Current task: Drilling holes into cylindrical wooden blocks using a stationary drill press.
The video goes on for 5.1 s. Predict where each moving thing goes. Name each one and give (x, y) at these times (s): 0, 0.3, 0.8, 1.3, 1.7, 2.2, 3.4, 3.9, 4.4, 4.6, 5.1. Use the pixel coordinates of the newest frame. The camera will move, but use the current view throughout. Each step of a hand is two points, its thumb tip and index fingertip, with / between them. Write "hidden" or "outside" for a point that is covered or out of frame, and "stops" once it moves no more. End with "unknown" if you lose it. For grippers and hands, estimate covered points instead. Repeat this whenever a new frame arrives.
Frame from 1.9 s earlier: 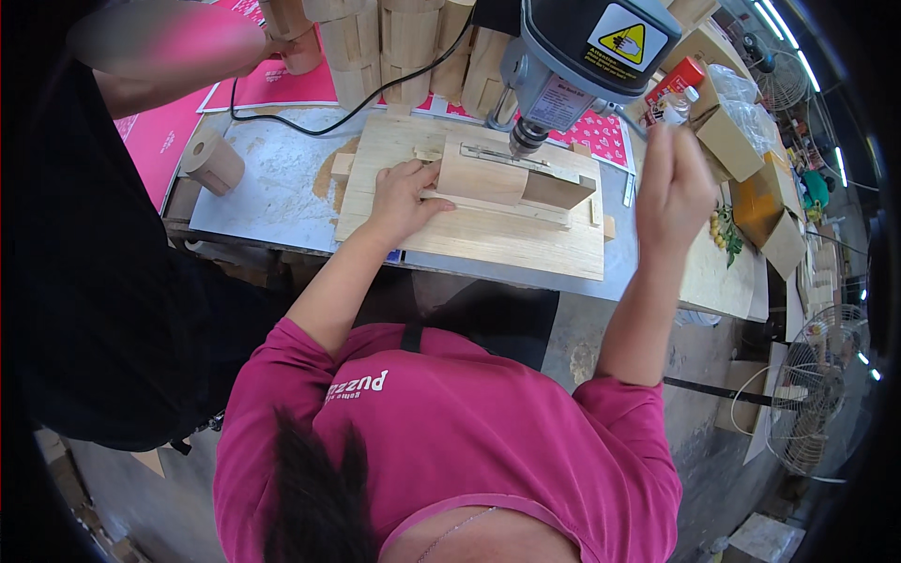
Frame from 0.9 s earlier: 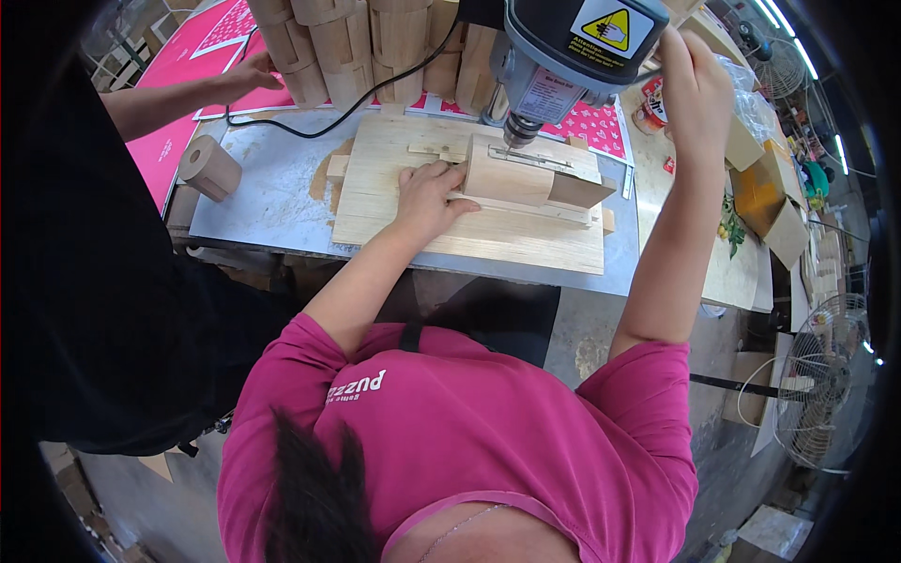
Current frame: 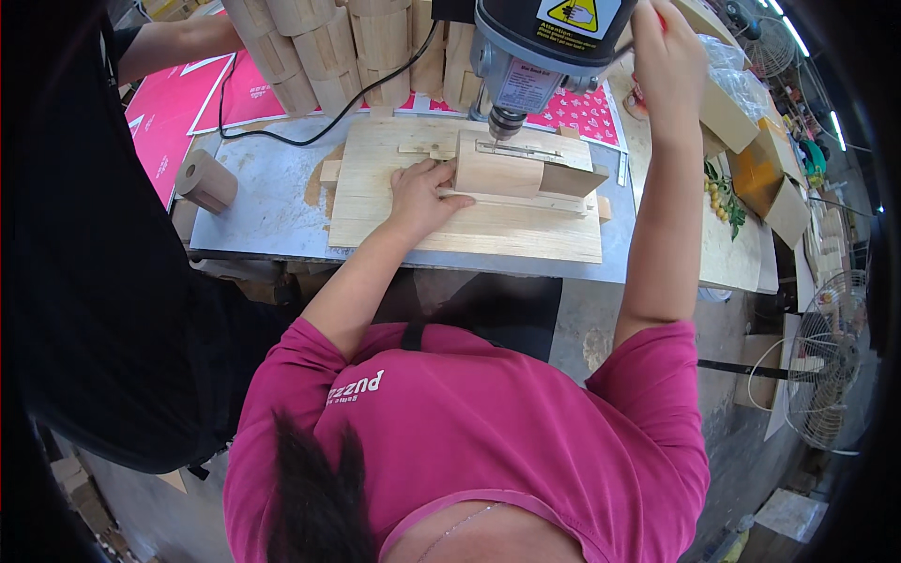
cylindrical wooden block: (498, 166) (493, 165) (415, 218) (307, 178) (240, 187) stops
cylindrical wooden block: hidden hidden hidden hidden outside outside (391, 222) (459, 220) (479, 191) (473, 168) (467, 166)
wooden jig with metal guide: (558, 184) (551, 183) (536, 256) (542, 283) (534, 277) (529, 280) (516, 226) (522, 230) (536, 208) (530, 186) (525, 180)
drill press feed lever with red knob: (633, 41) (631, 14) stops
left hand: (462, 205)/(452, 170) (471, 201)/(456, 174) (393, 232)/(392, 210) (300, 184)/(275, 177) (259, 181)/(232, 170) outside (403, 205)/(402, 185) (411, 131)/(434, 144) (456, 240)/(431, 176) (450, 210)/(427, 152) (436, 204)/(423, 171)
right hand: (625, 3)/(628, 14) (604, 38)/(602, 32) (579, 222)/(576, 218) (583, 247)/(583, 249) (573, 249)/(574, 247) (561, 256)/(562, 252) (551, 222)/(552, 205) (538, 225)/(539, 205) (555, 202)/(562, 183) (547, 176)/(554, 156) (536, 173)/(544, 150)

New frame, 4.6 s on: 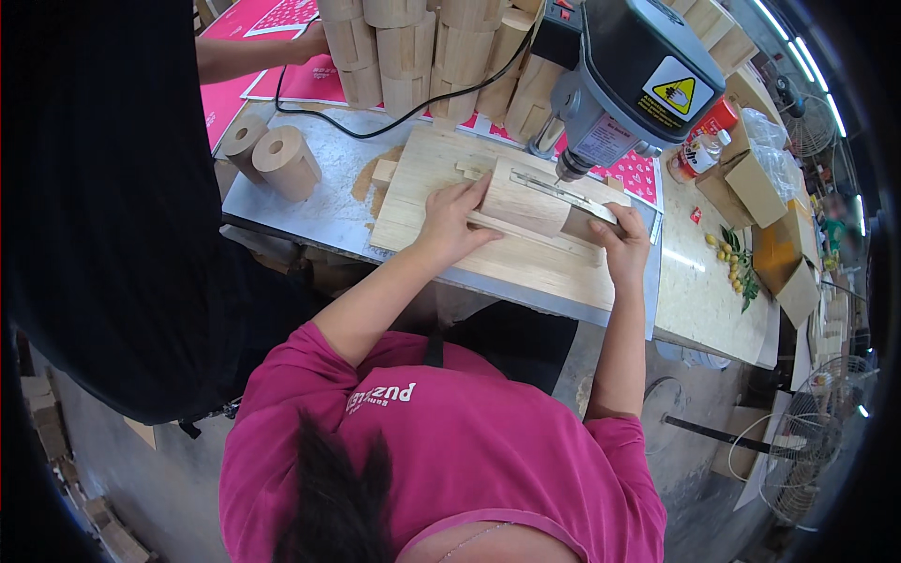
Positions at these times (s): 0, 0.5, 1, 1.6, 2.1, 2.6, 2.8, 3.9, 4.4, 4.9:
cylindrical wooden block: (528, 200) (522, 196) (516, 195) (521, 196) (553, 204) (548, 202) (551, 202) (494, 226) (469, 241) (531, 235)
wooden jig with metal guide: (577, 229) (574, 223) (571, 223) (573, 223) (604, 234) (598, 231) (591, 229) (581, 276) (563, 285) (580, 269)
drill press feed lever with red knob: (717, 100) (717, 100) (714, 92) (643, 190) (716, 106) (654, 189) (638, 198) (704, 86) stops
left hand: (497, 235)/(488, 175) (484, 226)/(479, 191) (479, 229)/(481, 194) (480, 227)/(481, 193) (509, 234)/(506, 199) (509, 236)/(505, 200) (511, 235)/(507, 198) (462, 246)/(463, 222) (448, 203)/(436, 226) (492, 265)/(494, 221)
right hand: (593, 224)/(604, 206) (585, 218)/(597, 199) (729, 93)/(716, 79) (625, 214)/(621, 209) (719, 73)/(712, 87) (647, 209)/(642, 210) (614, 214)/(621, 204) (621, 269)/(624, 255) (603, 294)/(612, 272) (593, 265)/(602, 246)

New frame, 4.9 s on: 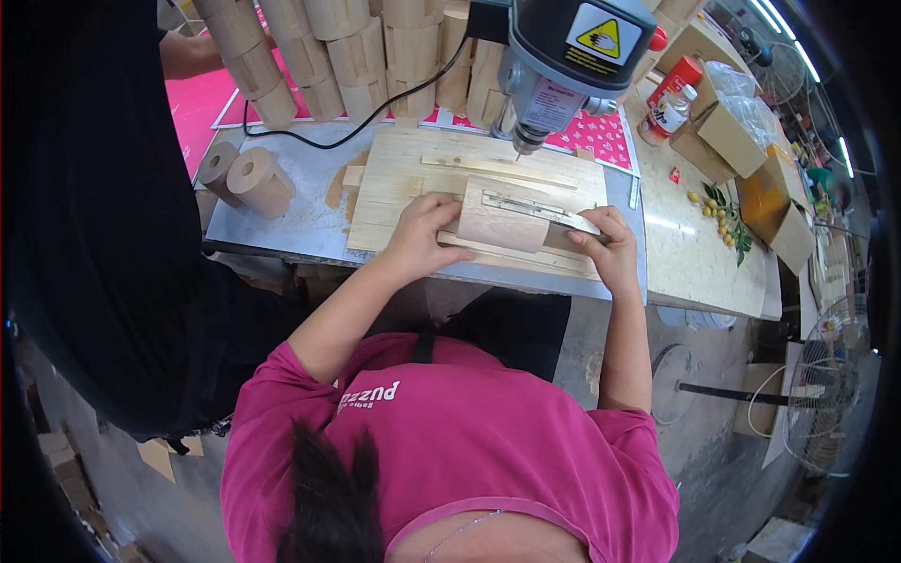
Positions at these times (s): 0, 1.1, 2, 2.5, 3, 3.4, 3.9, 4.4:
cylindrical wooden block: (504, 217) (485, 176) (521, 181) (520, 182) (522, 182) (515, 185) (406, 221) (423, 220)
wooden jig with metal guide: (559, 242) (544, 198) (576, 205) (570, 203) (577, 205) (571, 204) (552, 262) (540, 254)
drill press feed lever with red knob: (655, 42) (646, 99) (655, 55) (606, 154) (657, 66) (658, 46) stops
left hand: (470, 252)/(465, 208) (454, 217)/(448, 177) (487, 218)/(483, 181) (485, 220)/(481, 182) (482, 220)/(477, 181) (486, 221)/(477, 195) (370, 192)/(380, 205) (392, 187)/(402, 204)
right hand: (572, 237)/(578, 216) (660, 72)/(652, 77) (646, 8)/(646, 32) (596, 179)/(592, 172) (653, 30)/(650, 36) (585, 176)/(592, 158) (603, 257)/(603, 243) (587, 256)/(590, 238)

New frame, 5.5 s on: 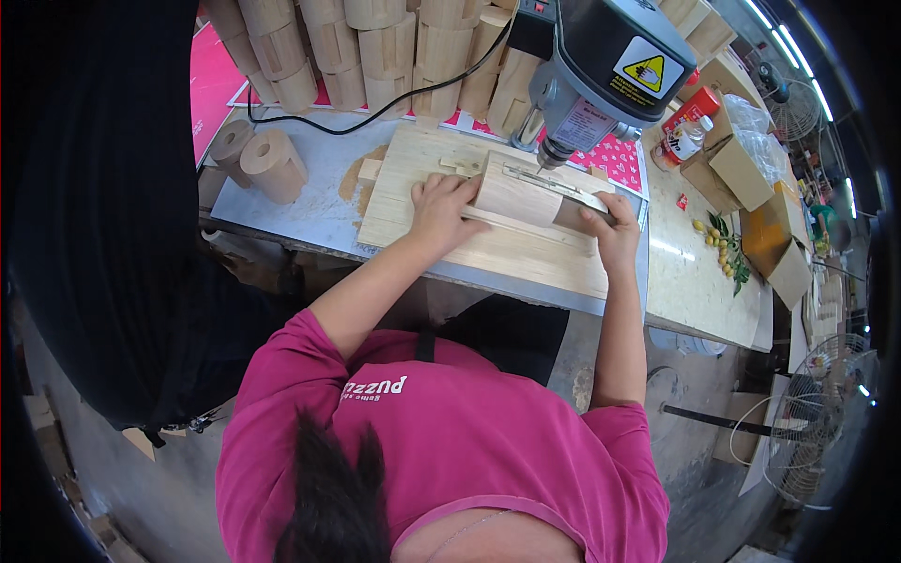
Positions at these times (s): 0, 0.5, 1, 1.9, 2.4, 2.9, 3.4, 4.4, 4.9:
cylindrical wooden block: (520, 191) (503, 189) (500, 188) (535, 194) (534, 196) (535, 195) (495, 218) (238, 192) (249, 176)
wooden jig with metal guide: (570, 220) (560, 214) (557, 213) (587, 222) (580, 220) (587, 222) (562, 255) (548, 281) (557, 270)
drill press feed lever with red knob: (690, 79) (690, 79) (639, 159) (683, 107) (622, 176) (687, 79) hidden hidden hidden
left hand: (483, 232)/(479, 184) (467, 223)/(465, 186) (466, 223)/(467, 183) (498, 228)/(500, 192) (498, 228)/(500, 191) (502, 228)/(498, 193) (465, 241)/(456, 207) (243, 192)/(218, 186) (289, 145)/(249, 118)
right hand: (584, 214)/(593, 199) (700, 96)/(697, 86) (649, 175)/(645, 173) (697, 72)/(688, 92) (604, 199)/(603, 187) (687, 58)/(683, 55) (588, 248)/(592, 233) (593, 258)/(591, 251) (603, 255)/(601, 255)

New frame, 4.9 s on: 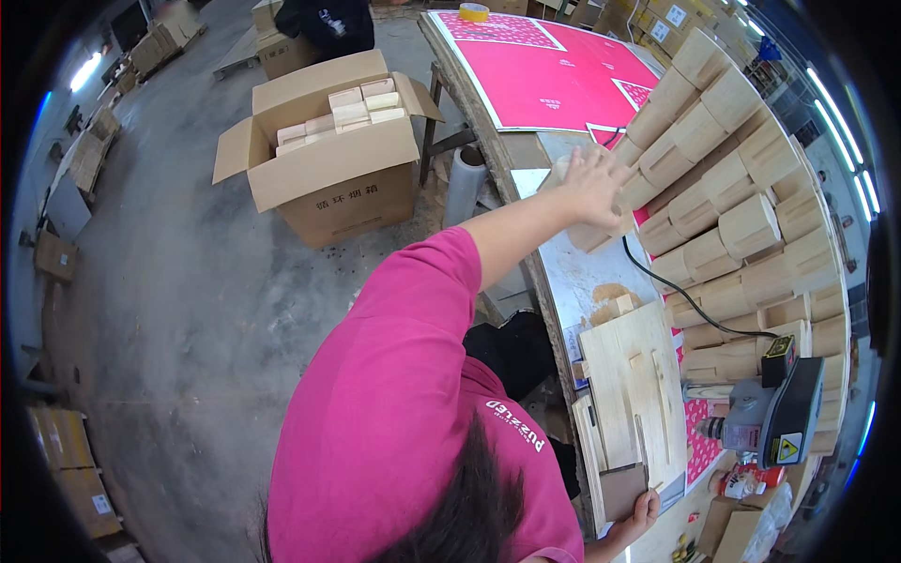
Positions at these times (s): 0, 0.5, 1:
wooden jig with metal guide: (617, 472) (603, 481) (605, 489)
left hand: (612, 221)/(614, 169) (682, 203)/(680, 161) (778, 174)/(763, 116)
right hand: (647, 493)/(645, 492) (637, 503)/(638, 501) (630, 510)/(630, 510)

